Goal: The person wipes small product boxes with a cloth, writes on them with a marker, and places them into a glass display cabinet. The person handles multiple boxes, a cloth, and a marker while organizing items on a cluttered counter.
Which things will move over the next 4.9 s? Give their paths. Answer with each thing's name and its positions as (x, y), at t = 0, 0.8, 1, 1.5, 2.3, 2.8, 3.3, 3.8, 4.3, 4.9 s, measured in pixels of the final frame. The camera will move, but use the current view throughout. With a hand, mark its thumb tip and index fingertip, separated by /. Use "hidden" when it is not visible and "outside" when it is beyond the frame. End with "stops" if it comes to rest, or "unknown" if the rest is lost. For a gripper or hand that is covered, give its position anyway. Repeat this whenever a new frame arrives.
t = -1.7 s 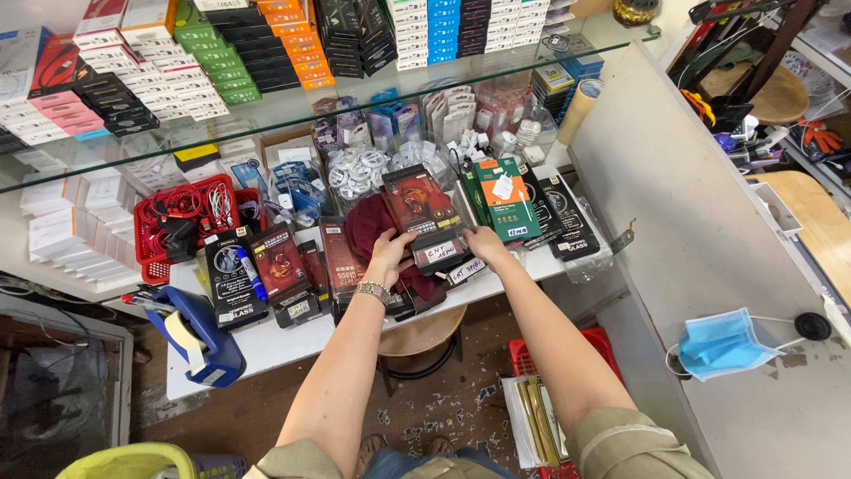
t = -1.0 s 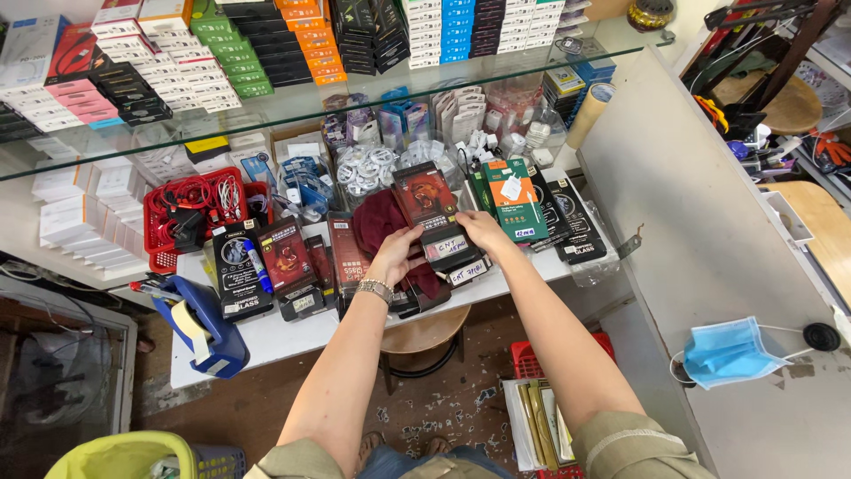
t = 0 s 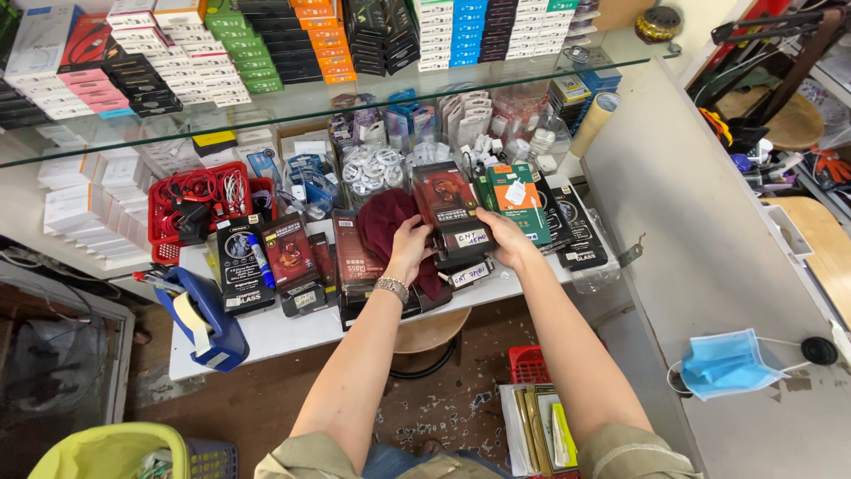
red lion box with handwritten label: (451, 208) (447, 213) (447, 213) (447, 213) (447, 213) (447, 213) (447, 213) (447, 213) (448, 213) (416, 198)
reddish-brown glass protector boxes: (354, 250) (350, 251) (343, 239) (315, 238) (297, 260) stops
maroon cloth: (386, 222) (386, 222) (386, 222) (386, 222) (386, 222) (382, 219) (399, 237) stops
left hand: (429, 225)/(424, 216) (341, 253)/(341, 251) (331, 247)/(337, 242) (296, 239)/(308, 238) (294, 264)/(298, 256) (356, 264)/(365, 263) (376, 260)/(372, 258) (374, 255)/(361, 248) (429, 237)/(426, 234) (398, 213)/(402, 215)
right hand: (480, 213)/(472, 215) (382, 256)/(389, 264) (368, 250)/(367, 248) (349, 234)/(348, 231) (327, 238)/(333, 230) (408, 248)/(404, 230) (413, 267)/(414, 265) (426, 274)/(423, 267) (498, 236)/(498, 232) (484, 204)/(477, 203)

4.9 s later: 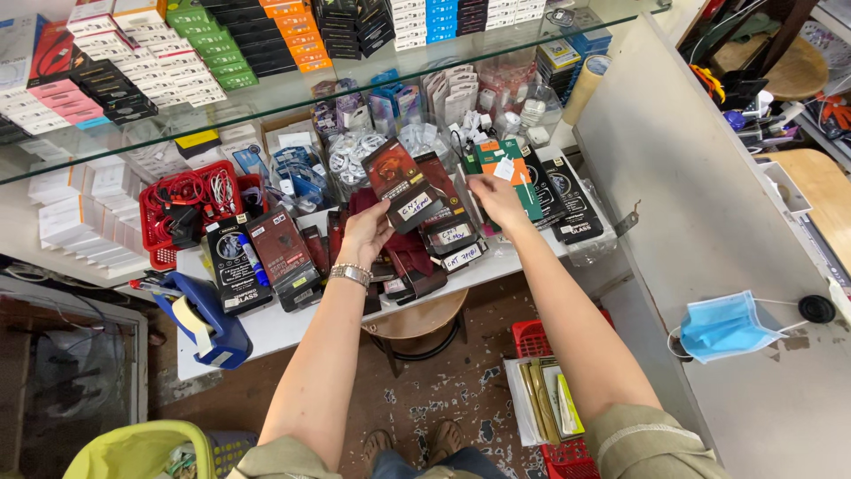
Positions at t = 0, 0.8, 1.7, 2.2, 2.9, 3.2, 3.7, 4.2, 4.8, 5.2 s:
red lion box with handwritten label: (400, 185) (367, 226) (361, 229) stops
stack of labeled red boxes: (444, 208) (437, 204) (397, 209) (406, 199) (435, 213) (433, 211) (434, 202) (435, 213) (443, 211) (459, 236)
left hand: (386, 201)/(391, 203) (357, 241)/(354, 236) (381, 217)/(378, 210) (389, 206)/(392, 199) (422, 216)/(430, 229) (416, 213)/(430, 229) (418, 196)/(435, 207) (417, 208)/(431, 227) (422, 208)/(442, 217) (429, 233)/(453, 244)
right hand: (473, 185)/(467, 185) (458, 204)/(457, 210) (449, 223)/(463, 228) (463, 214)/(463, 215) (465, 209)/(461, 224) (463, 206)/(461, 220) (458, 190)/(464, 210) (458, 212)/(452, 221) (459, 212)/(455, 226) (484, 258)/(494, 242)

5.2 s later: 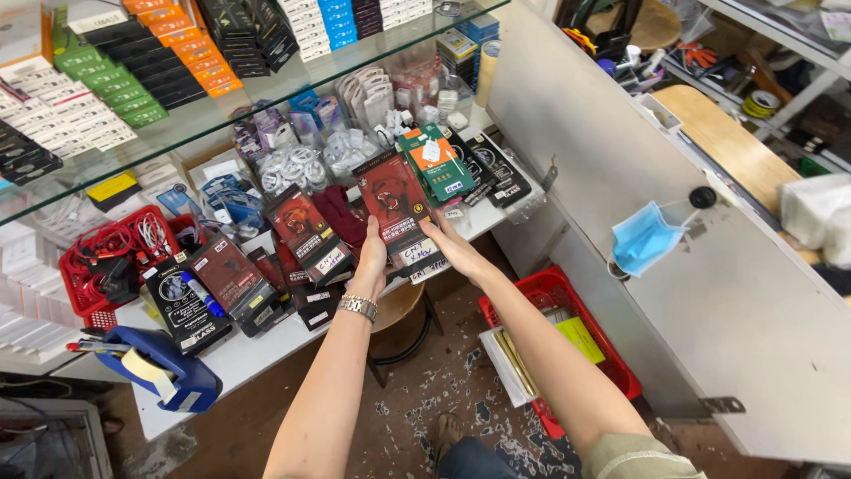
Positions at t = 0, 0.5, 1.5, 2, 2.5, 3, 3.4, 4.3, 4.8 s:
stack of labeled red boxes: (400, 213) (479, 330) outside outside outside outside outside outside outside
left hand: (372, 218)/(398, 225) (442, 286)/(464, 306) outside outside outside outside outside outside outside
right hand: (424, 222)/(434, 210) (506, 324)/(498, 306) outside outside outside outside outside outside outside

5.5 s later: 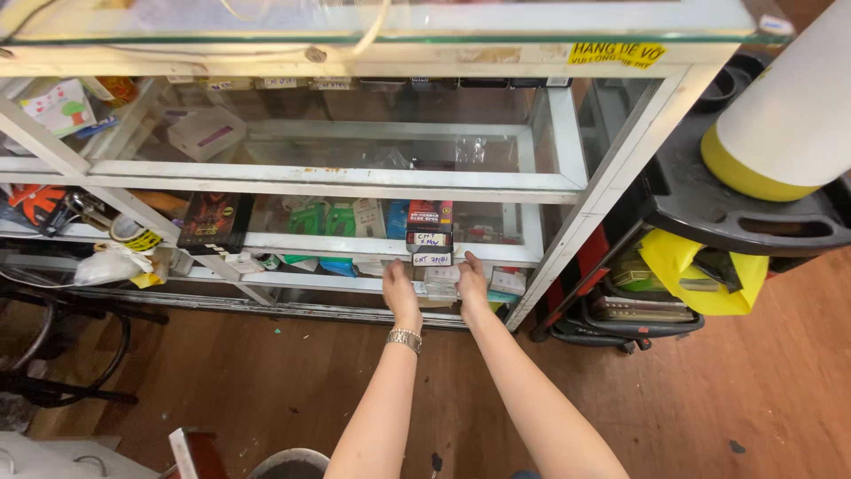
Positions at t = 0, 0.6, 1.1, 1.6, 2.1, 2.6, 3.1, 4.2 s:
left hand: (397, 263)/(401, 261) (436, 342)/(438, 345) outside/(356, 475) outside outside unknown
right hand: (463, 264)/(466, 252) (462, 324)/(457, 310) (384, 444)/(376, 420) outside outside unknown

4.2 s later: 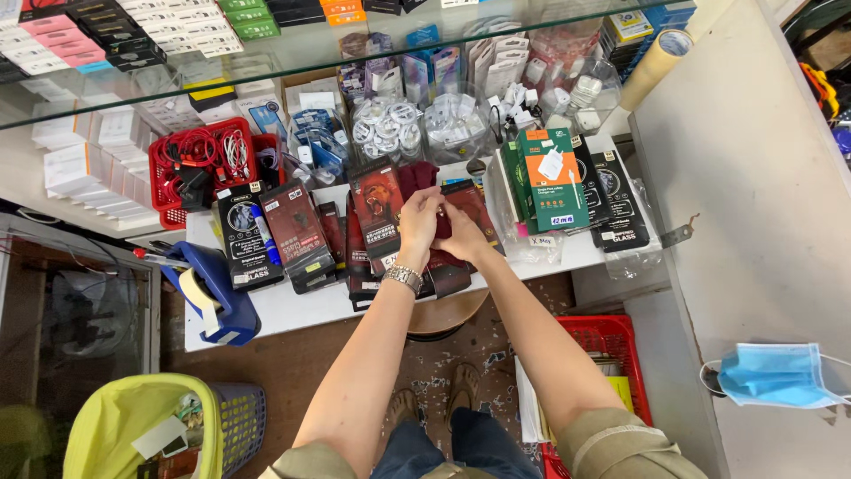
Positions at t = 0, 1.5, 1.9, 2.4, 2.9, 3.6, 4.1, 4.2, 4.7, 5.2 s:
reddish-brown glass protector boxes: (298, 232) (298, 232) (298, 232) (298, 232) (298, 232) (298, 232) (308, 235) (307, 235) (314, 235) (310, 186)
maroon cloth: (420, 184) (495, 190) stops
red lion box with open white flap: (471, 213) (477, 198) (465, 182) (427, 177) (423, 176) (400, 182) (376, 206) (377, 205) (388, 211) (388, 211)
left hand: (436, 197)/(439, 188) (404, 203)/(404, 197) (434, 182)/(430, 165) (402, 169)/(391, 145) (397, 168)/(382, 143) (368, 208)/(367, 201) (293, 216)/(298, 212) (293, 222)/(298, 217) (310, 245)/(322, 246) (287, 217)/(299, 213)
right hand: (434, 242)/(444, 203) (512, 195)/(491, 199) (517, 181)/(485, 180) (470, 206)/(448, 179) (465, 205)/(439, 177) (418, 199)/(422, 186) (379, 248)/(384, 204) (376, 246)/(380, 202) (349, 245)/(356, 241) (357, 189)/(356, 192)

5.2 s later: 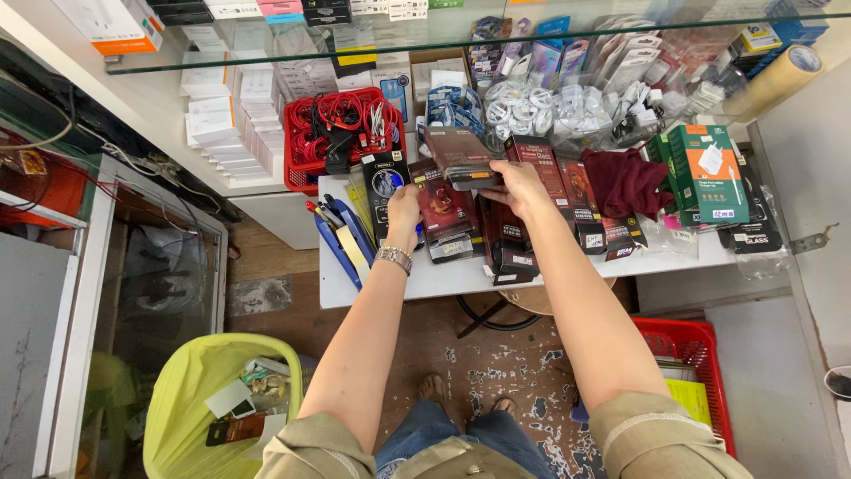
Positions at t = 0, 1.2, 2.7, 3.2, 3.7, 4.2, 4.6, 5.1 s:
reddish-brown glass protector boxes: (461, 154) (446, 238) stops
red lion box with yellow sticker: (443, 204) (454, 176) (425, 159) (433, 150) stops
left hand: (415, 186)/(420, 185) (429, 181)/(433, 183) (402, 204)/(396, 176) (411, 204)/(405, 167) (413, 140)/(407, 126) (417, 129)/(406, 123) stops
right hand: (494, 163)/(488, 167) (474, 177)/(468, 179) (475, 177)/(458, 177) (465, 181)/(460, 160) (472, 179)/(463, 158) (466, 178)/(460, 155) stops

